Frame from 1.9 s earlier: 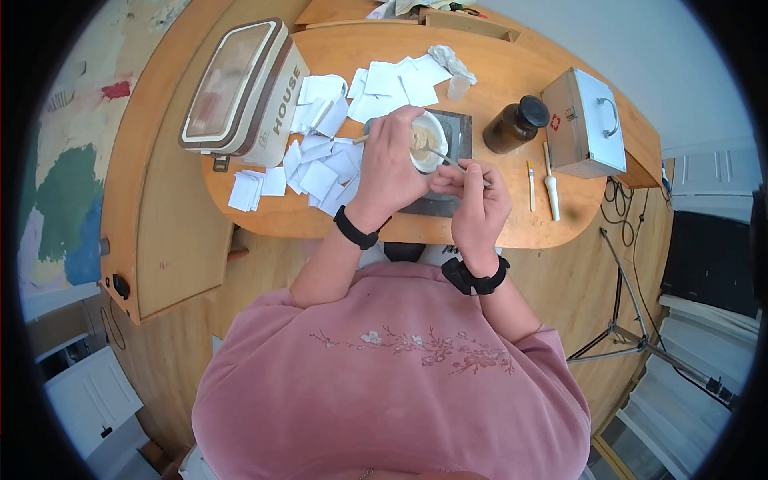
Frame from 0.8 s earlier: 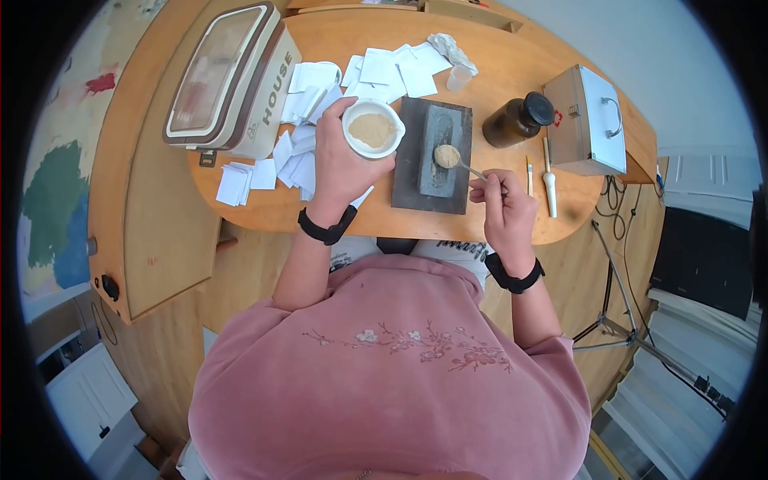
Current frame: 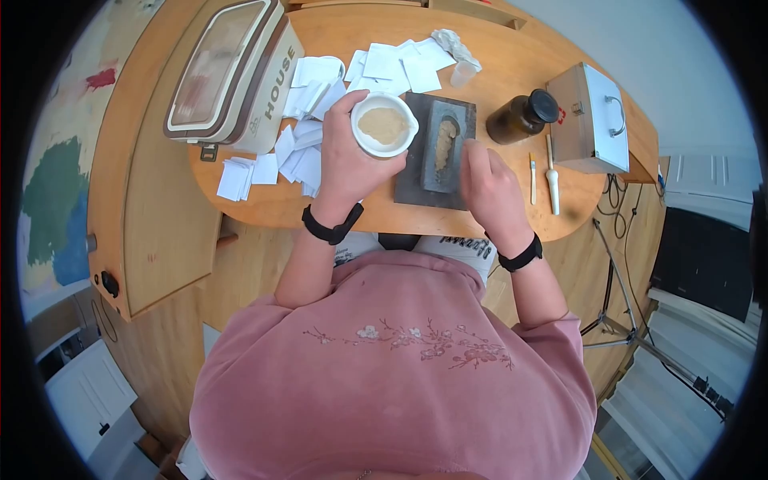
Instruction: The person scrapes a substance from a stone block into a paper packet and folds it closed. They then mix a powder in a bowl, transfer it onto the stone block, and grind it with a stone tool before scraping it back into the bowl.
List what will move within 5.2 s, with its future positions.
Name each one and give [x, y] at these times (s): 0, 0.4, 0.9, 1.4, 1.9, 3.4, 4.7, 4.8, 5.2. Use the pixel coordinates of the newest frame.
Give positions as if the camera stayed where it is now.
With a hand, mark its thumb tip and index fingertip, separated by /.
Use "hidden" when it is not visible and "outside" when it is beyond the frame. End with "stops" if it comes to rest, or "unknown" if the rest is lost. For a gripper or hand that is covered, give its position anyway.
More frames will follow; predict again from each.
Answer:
white ceramic mortar bowl: [383, 125] [391, 124] [428, 136] [444, 136] [411, 132] [528, 193] [516, 172] stops
metal spoon: [457, 142] [458, 140] [459, 139] [452, 163] [469, 143] [527, 201] [529, 183] stops
small wooden-handled brush: [533, 178] [533, 178] [533, 178] [533, 178] [533, 178] [533, 178] [610, 228] [588, 210] [448, 159]
left hand: [400, 148]/[365, 96] [406, 148]/[373, 94] [435, 162]/[418, 106] [449, 165]/[443, 108] [421, 156]/[397, 103] [527, 211]/[531, 168] [446, 147]/[452, 135] [404, 130]/[404, 126] [353, 148]/[348, 150]
right hand: [464, 159]/[468, 150] [469, 170]/[467, 150] [483, 185]/[479, 163] [477, 182]/[468, 178] [512, 159]/[494, 156] [553, 212]/[541, 209] [594, 237]/[592, 241] [581, 220]/[581, 222] [456, 183]/[461, 185]

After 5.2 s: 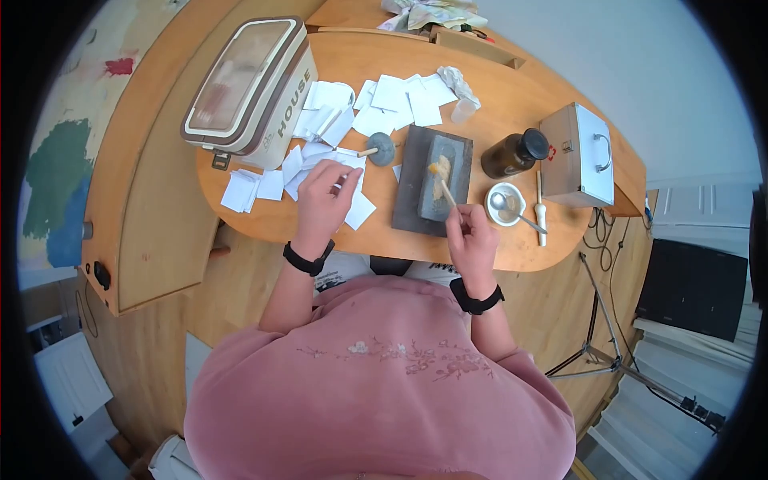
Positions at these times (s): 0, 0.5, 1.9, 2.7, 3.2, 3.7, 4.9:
small wooden-handled brush: [445, 190] [447, 188] [483, 221] [470, 222] [470, 222] [470, 222] hidden
stone grinding wheel with wooden axle: [379, 149] [379, 149] [379, 149] [386, 141] [388, 128] [448, 155] [446, 168]
left hand: [360, 173]/[355, 175] [370, 168]/[367, 163] [370, 176]/[367, 168] [354, 149]/[354, 149] [349, 135]/[352, 136] [415, 148]/[422, 149] [418, 162]/[418, 164]
right hand: [452, 213]/[455, 214] [459, 212]/[464, 215] [480, 237]/[483, 241] [478, 248]/[479, 246] [482, 237]/[483, 237] [462, 169]/[463, 157] [461, 177]/[465, 176]

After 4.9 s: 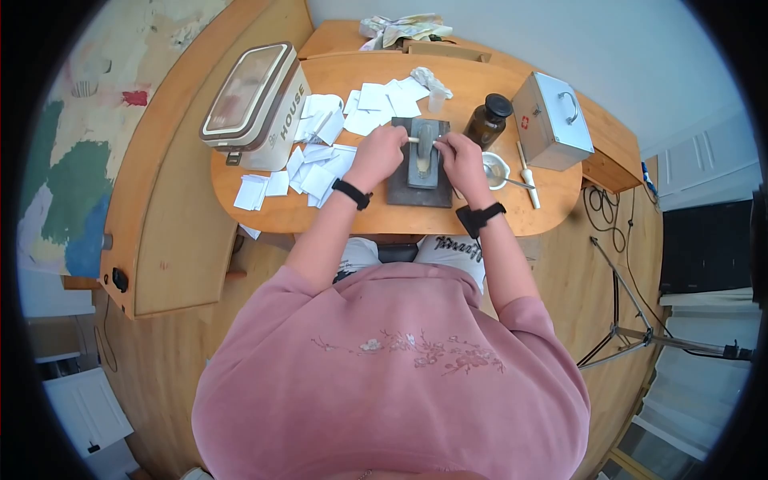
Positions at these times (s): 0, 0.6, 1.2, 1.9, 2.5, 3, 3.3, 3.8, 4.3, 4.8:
stone grinding wheel with wooden axle: [425, 142] [425, 133] [426, 132] [424, 157] [424, 155] [424, 158] [425, 132] stops
left hand: [400, 141]/[400, 143] [403, 130]/[402, 134] [401, 131]/[402, 134] [398, 158]/[398, 160] [397, 160]/[399, 162] [395, 163]/[397, 164] [399, 133]/[402, 132] stops
right hand: [437, 144]/[441, 143] [439, 134]/[442, 134] [440, 132]/[442, 132] [439, 158]/[442, 159] [439, 158]/[443, 160] [438, 158]/[442, 159] [439, 131]/[442, 132] [437, 131]/[440, 131] [439, 129]/[443, 131] [440, 137]/[443, 139]

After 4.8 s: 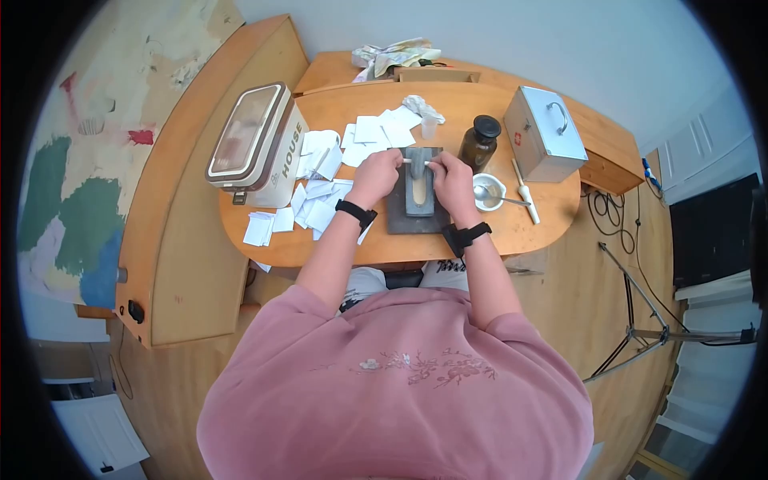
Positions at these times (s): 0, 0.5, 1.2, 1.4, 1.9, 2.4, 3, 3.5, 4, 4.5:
stone grinding wheel with wooden axle: [418, 162] [420, 160] [417, 182] [419, 164] [417, 167] [418, 171] [418, 184] stops
left hand: [394, 162]/[396, 164] [404, 159]/[402, 164] [398, 185]/[396, 191] [395, 169]/[394, 172] [392, 170]/[394, 171] [391, 178]/[392, 179] [391, 183]/[394, 183] [391, 190]/[392, 193] [395, 194]/[394, 196] [397, 196]/[396, 199]
right hand: [432, 165]/[436, 166] [441, 158]/[441, 158] [433, 177]/[437, 176] [430, 159]/[433, 160] [431, 165]/[433, 165] [431, 171]/[434, 173] [431, 186]/[435, 188] stops

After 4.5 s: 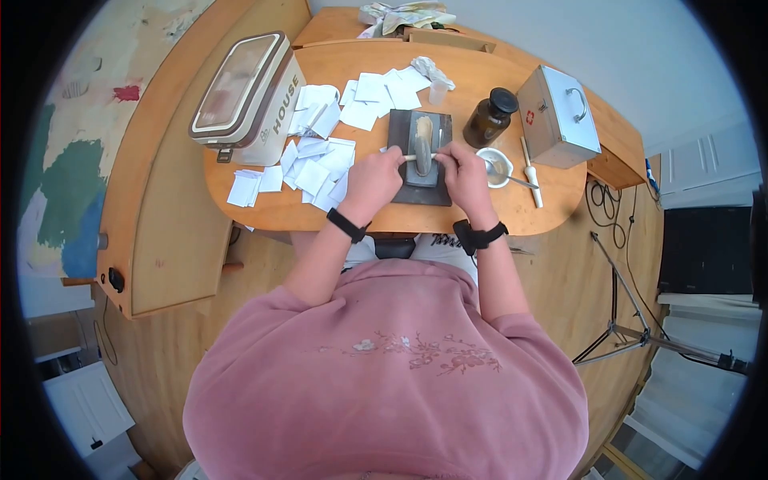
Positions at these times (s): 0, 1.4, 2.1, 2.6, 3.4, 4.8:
stone grinding wheel with wooden axle: [422, 157] [423, 154] [425, 134] [426, 132] [423, 154] [426, 139]
left hand: [399, 162]/[397, 165] [395, 156]/[396, 158] [399, 133]/[398, 135] [400, 130]/[399, 133] [398, 152]/[399, 154] [406, 139]/[401, 144]
right hand: [441, 154]/[444, 155] [440, 152]/[442, 152] [440, 134]/[442, 135] [441, 133]/[443, 134] [442, 152]/[445, 154] [445, 140]/[447, 140]

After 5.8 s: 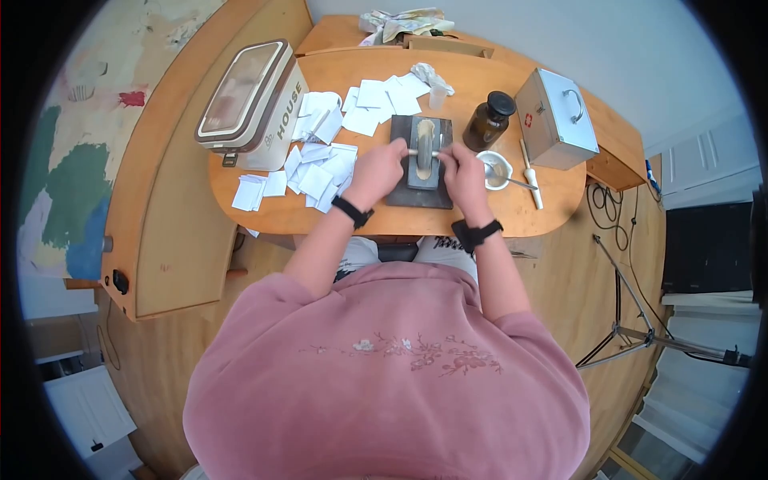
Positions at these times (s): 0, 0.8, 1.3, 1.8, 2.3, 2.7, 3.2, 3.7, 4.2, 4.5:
stone grinding wheel with wooden axle: [424, 154] [403, 138] [354, 146] [360, 146] [361, 143] [363, 137] stops
thin metal spatula: [445, 142] [445, 142] [445, 142] [445, 142] [449, 144] [449, 141] [453, 146] [465, 124] [445, 124] [441, 124]
left hand: [403, 153]/[400, 157] [390, 138]/[397, 140] [345, 148]/[353, 159] [353, 149]/[361, 161] [355, 144]/[356, 161] [356, 137]/[352, 153] [362, 139]/[356, 153] [366, 143]/[359, 158] [366, 145]/[355, 154] [367, 150]/[355, 156]
right hand: [442, 154]/[444, 156] [453, 186]/[447, 172] [463, 196]/[460, 183] [447, 188]/[446, 180] [446, 190]/[445, 185] [444, 183]/[449, 181] [454, 181]/[456, 176] [468, 152]/[468, 150] stops

